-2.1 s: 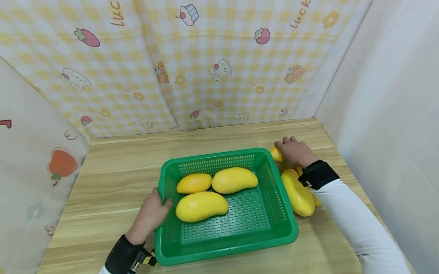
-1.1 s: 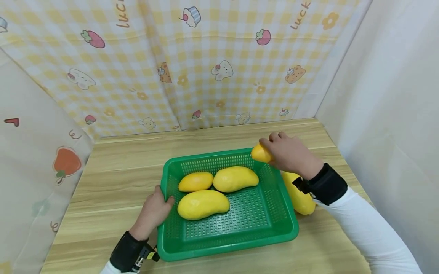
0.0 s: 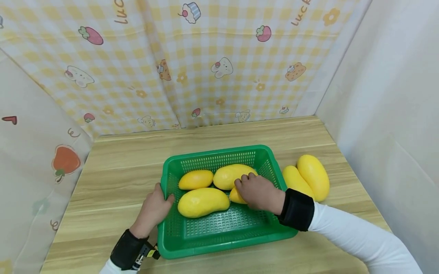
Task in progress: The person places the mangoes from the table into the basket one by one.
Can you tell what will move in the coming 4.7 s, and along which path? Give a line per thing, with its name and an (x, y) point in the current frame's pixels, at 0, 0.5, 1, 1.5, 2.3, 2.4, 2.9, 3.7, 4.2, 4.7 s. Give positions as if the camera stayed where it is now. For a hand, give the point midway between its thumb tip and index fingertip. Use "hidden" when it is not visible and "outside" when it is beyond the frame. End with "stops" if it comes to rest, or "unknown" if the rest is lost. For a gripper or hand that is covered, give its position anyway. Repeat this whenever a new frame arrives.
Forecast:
right hand: (242, 193) (241, 194) (240, 192) (241, 199) (241, 202) (241, 201) (247, 187) (291, 172) (296, 181) (293, 187)

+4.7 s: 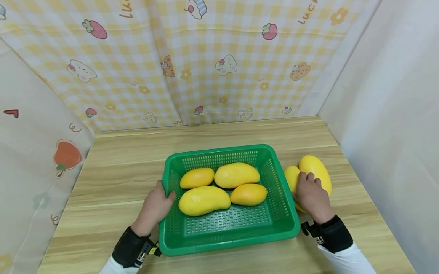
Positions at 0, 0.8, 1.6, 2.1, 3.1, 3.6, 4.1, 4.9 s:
long yellow mango: (298, 188) (298, 188) (308, 173) (302, 163) (261, 176) (250, 194) (248, 203) (249, 215)
right hand: (295, 187) (296, 187) (309, 178) (304, 165) (264, 178) (251, 195) (247, 208) (249, 218)

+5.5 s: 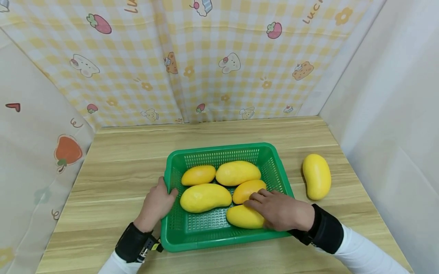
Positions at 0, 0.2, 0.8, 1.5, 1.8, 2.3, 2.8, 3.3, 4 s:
right hand: (253, 216) (255, 214) (258, 208) (266, 195) (276, 185) (307, 164) (322, 162) (320, 165) (317, 171)

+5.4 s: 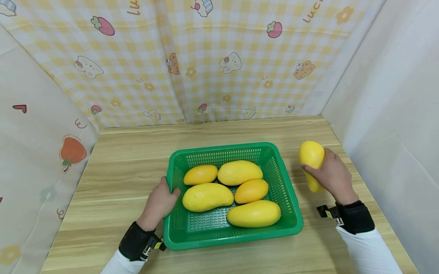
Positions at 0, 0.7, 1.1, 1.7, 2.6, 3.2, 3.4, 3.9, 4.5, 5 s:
large curved yellow mango: (313, 164) (304, 160) (288, 159) (261, 167) (229, 183) (213, 202) (210, 208) (204, 219) stops
right hand: (312, 159) (304, 153) (287, 153) (259, 161) (224, 182) (206, 201) (203, 208) (195, 217) (192, 222) (193, 210)

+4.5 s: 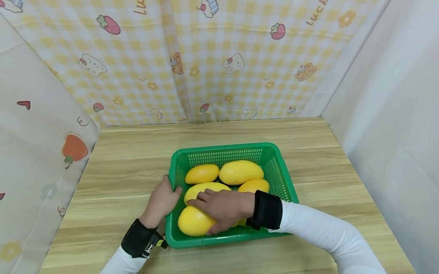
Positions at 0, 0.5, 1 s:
right hand: (194, 220) (196, 209) (225, 187)

